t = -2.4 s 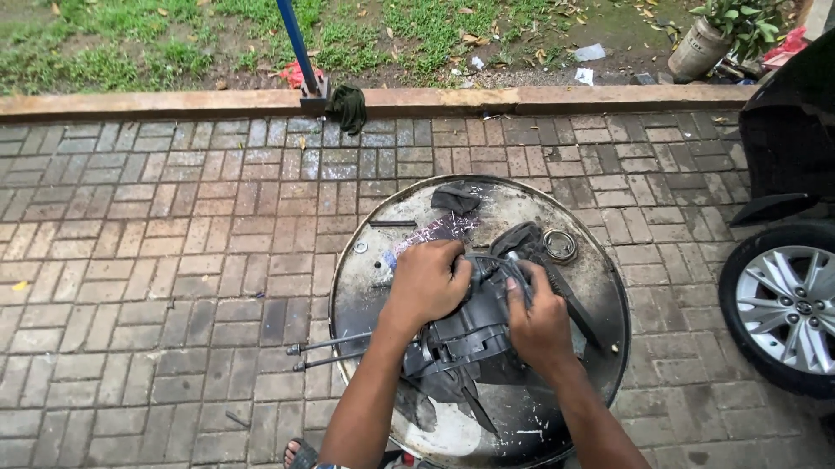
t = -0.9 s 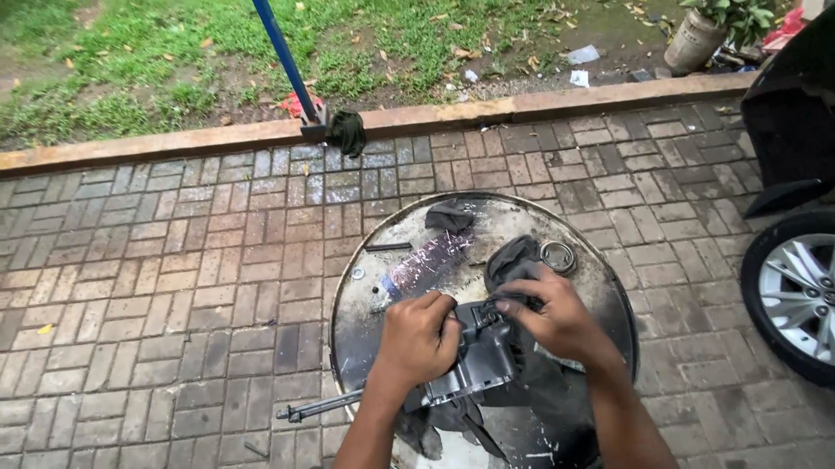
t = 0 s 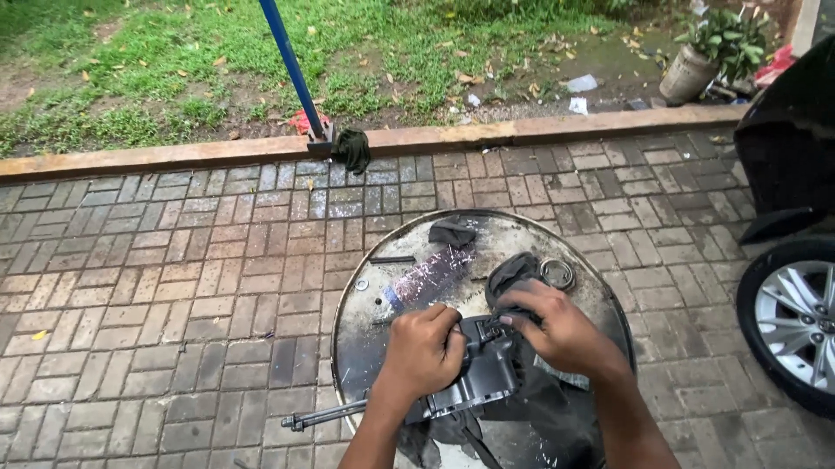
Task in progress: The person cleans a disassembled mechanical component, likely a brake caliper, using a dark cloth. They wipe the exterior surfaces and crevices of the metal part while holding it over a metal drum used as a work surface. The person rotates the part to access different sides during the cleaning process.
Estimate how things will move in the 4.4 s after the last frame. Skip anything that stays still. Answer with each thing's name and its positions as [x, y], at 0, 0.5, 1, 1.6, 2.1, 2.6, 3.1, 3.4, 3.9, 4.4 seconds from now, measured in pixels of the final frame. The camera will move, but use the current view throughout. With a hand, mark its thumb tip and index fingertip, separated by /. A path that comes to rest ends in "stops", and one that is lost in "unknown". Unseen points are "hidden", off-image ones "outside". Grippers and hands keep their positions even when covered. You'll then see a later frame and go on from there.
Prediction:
grey metal housing with two long studs: [475, 369] [473, 367] [473, 365] [471, 362] [470, 360] [473, 360] [473, 358] stops
left hand: [456, 331]/[455, 336] [458, 332]/[456, 335] [455, 330]/[454, 334] [454, 331]/[456, 332] [452, 325]/[454, 327] [454, 326]/[456, 327] [455, 318]/[457, 319] [455, 306]/[455, 307] stops
right hand: [504, 322]/[494, 307] [502, 324]/[491, 307] [508, 322]/[496, 306] [507, 318]/[495, 306] [504, 317]/[497, 301] [502, 315]/[491, 301] [510, 315]/[501, 299] [506, 305]/[501, 290] [502, 300]/[493, 289] [520, 304]/[507, 293]

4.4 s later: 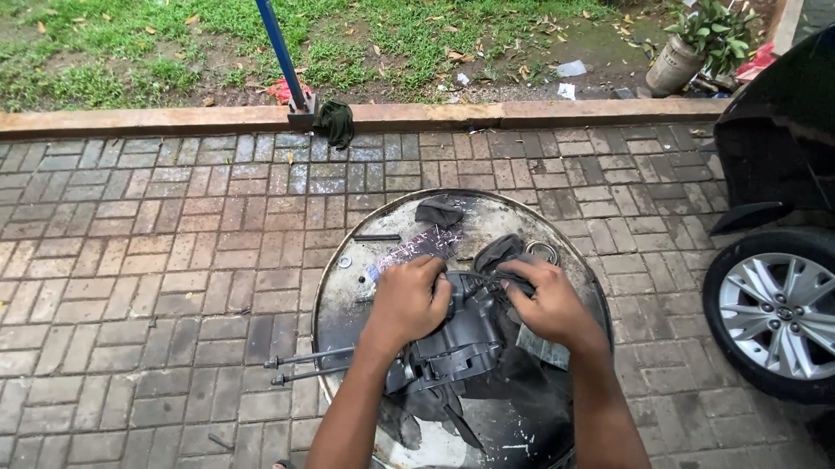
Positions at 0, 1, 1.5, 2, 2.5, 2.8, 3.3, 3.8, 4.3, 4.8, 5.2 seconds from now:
small dark wiping cloth: [515, 281] [511, 277] [501, 274] [505, 274] [506, 277] [509, 281] [506, 285] [501, 303] [498, 302] [503, 306] [500, 309]
right hand: [509, 284]/[497, 273] [509, 272]/[494, 267] [501, 280]/[489, 273] [501, 281]/[488, 275] [502, 281]/[488, 277] [513, 278]/[495, 274] [502, 289]/[493, 291] [491, 311]/[490, 284] [485, 309]/[487, 295] [489, 313]/[492, 287] [487, 315]/[487, 295]

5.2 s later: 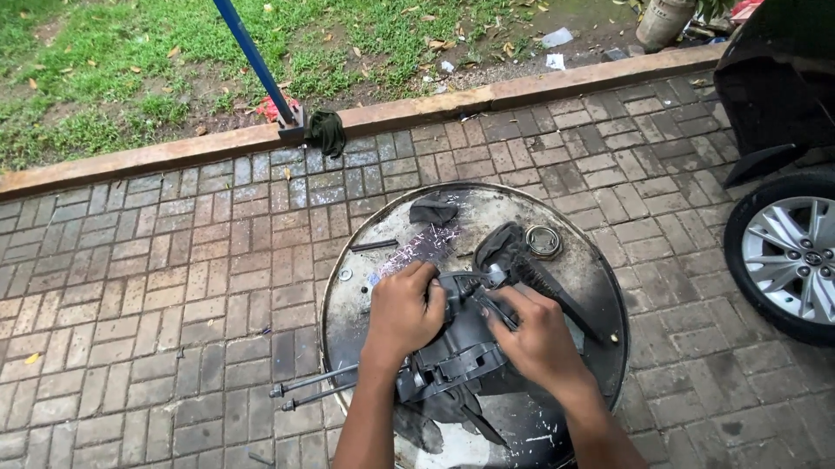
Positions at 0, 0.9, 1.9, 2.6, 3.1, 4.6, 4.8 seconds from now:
right hand: [484, 315]/[482, 295] [477, 305]/[479, 294] [474, 303]/[477, 292] [481, 298]/[482, 285] [477, 298]/[480, 286] [480, 301]/[482, 291] [489, 302]/[491, 292]

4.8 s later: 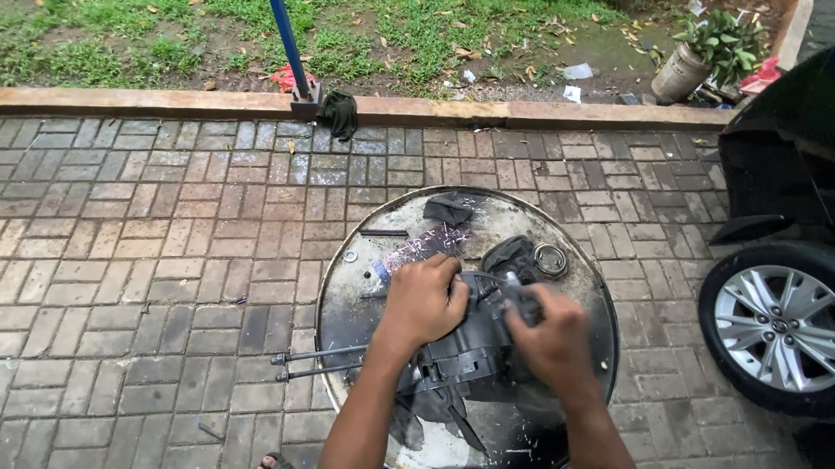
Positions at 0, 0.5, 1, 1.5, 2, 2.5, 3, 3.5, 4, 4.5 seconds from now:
small dark wiping cloth: [524, 304] [517, 292] [518, 290] [526, 329] [514, 320] [509, 313] [506, 310] [503, 309] [504, 307] [512, 310]
right hand: [506, 307]/[508, 298] [519, 309]/[495, 294] [515, 311]/[494, 302] [514, 336]/[508, 315] [506, 326]/[501, 305] [497, 315]/[496, 302] stops

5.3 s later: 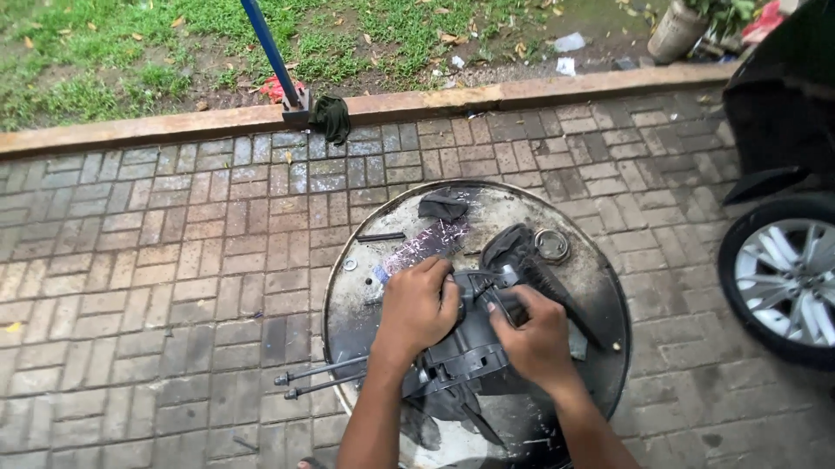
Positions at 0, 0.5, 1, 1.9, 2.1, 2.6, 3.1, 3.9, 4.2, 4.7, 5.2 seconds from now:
small dark wiping cloth: [506, 306] [504, 324] [496, 315] [536, 320] [541, 330] [532, 315] [520, 323] [514, 314] [516, 305] [527, 294] [523, 294]
right hand: [490, 307]/[492, 307] [487, 327]/[481, 313] [489, 325]/[476, 330] [537, 334]/[521, 324] [528, 334]/[530, 315] [509, 329]/[512, 322] [500, 330]/[502, 331] [501, 324]/[502, 313] [501, 312]/[501, 303] [522, 306]/[506, 303] [521, 312]/[499, 303]

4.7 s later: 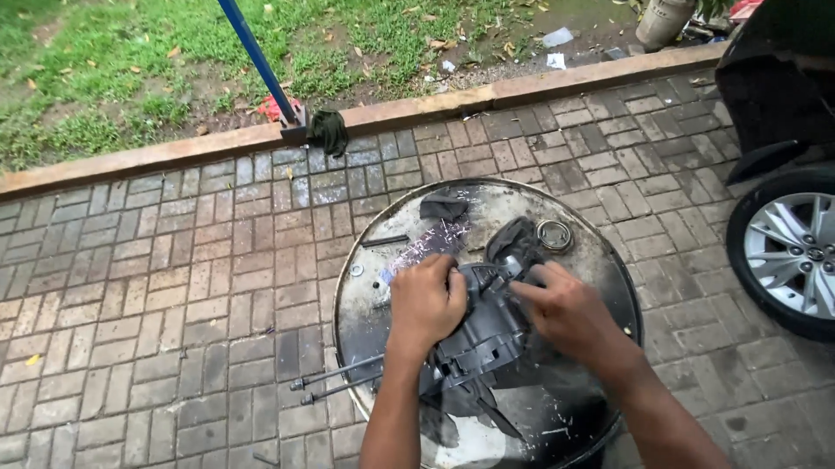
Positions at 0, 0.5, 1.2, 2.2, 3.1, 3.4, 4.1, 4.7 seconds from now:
grey metal housing with two long studs: [479, 324] [480, 323] [476, 324] [476, 325] [470, 324] [471, 324] [484, 332] [497, 336]
small dark wiping cloth: [530, 284] [526, 285] [522, 283] [534, 284] [532, 294] [526, 312] [516, 326] [475, 360]
left hand: [457, 279]/[458, 279] [457, 278]/[459, 278] [458, 278]/[458, 276] [456, 275]/[455, 275] [410, 309]/[390, 284] [327, 342]/[296, 337] [324, 345]/[322, 319] [385, 345]/[380, 309]
right hand: [526, 296]/[510, 294] [525, 303]/[503, 295] [535, 301]/[499, 289] [544, 295]/[521, 293] [527, 319]/[506, 294] [518, 335]/[498, 313] [509, 357]/[491, 333] [476, 368]/[476, 338]

